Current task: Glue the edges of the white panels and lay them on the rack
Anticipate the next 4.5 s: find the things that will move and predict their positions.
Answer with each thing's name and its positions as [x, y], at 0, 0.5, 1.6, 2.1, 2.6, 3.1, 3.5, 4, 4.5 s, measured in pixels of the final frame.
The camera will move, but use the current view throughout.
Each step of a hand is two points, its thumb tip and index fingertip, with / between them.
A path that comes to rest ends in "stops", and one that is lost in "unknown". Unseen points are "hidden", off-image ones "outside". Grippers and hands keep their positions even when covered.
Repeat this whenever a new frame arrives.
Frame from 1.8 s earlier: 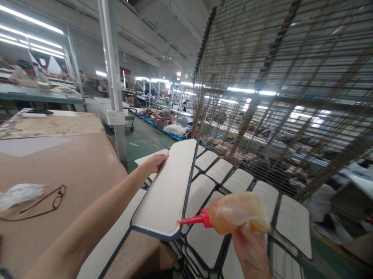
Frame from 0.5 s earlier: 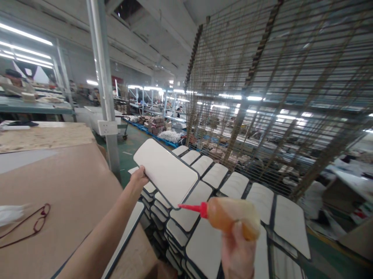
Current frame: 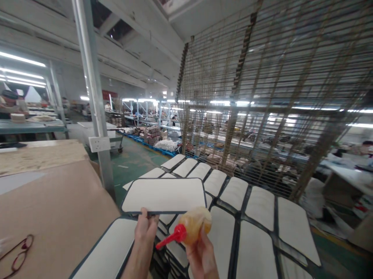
white panel with dark edging: [171, 189] [185, 197] [151, 218] [155, 223] [156, 223] [151, 219] [149, 219] [153, 224] [160, 223]
glue bottle with red nozzle: [194, 226] [200, 217] [247, 193] [244, 194] [248, 202] [248, 210] [249, 213] [247, 212] [242, 210]
right hand: [204, 225]/[196, 220] [209, 214]/[204, 210] [253, 192]/[255, 183] [251, 195]/[251, 187] [255, 206]/[252, 190] [256, 214]/[253, 191] [254, 216]/[258, 195] [251, 214]/[262, 200] [245, 211]/[256, 202]

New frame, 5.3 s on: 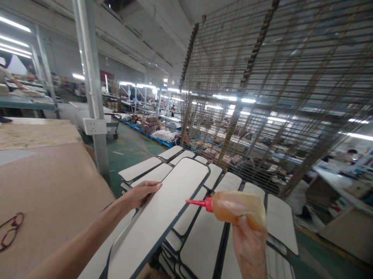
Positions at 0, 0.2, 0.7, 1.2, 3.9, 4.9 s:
white panel with dark edging: [163, 209] [165, 208] [166, 205] [166, 196] [170, 204] outside
glue bottle with red nozzle: [237, 208] [238, 210] [230, 214] [222, 219] [219, 203] hidden
left hand: [164, 187]/[165, 191] [165, 185]/[165, 190] [167, 180]/[166, 185] [168, 176]/[165, 178] [166, 193]/[174, 186] outside
right hand: [239, 212]/[248, 200] [240, 213]/[249, 201] [233, 216]/[241, 202] [225, 224]/[232, 205] [223, 208]/[236, 196] unknown

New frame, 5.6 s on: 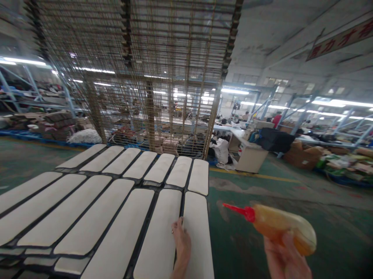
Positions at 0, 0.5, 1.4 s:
glue bottle with red nozzle: [282, 228] [258, 218] [263, 229]
right hand: [286, 225]/[284, 218] [265, 216]/[258, 210] [274, 225]/[268, 222]

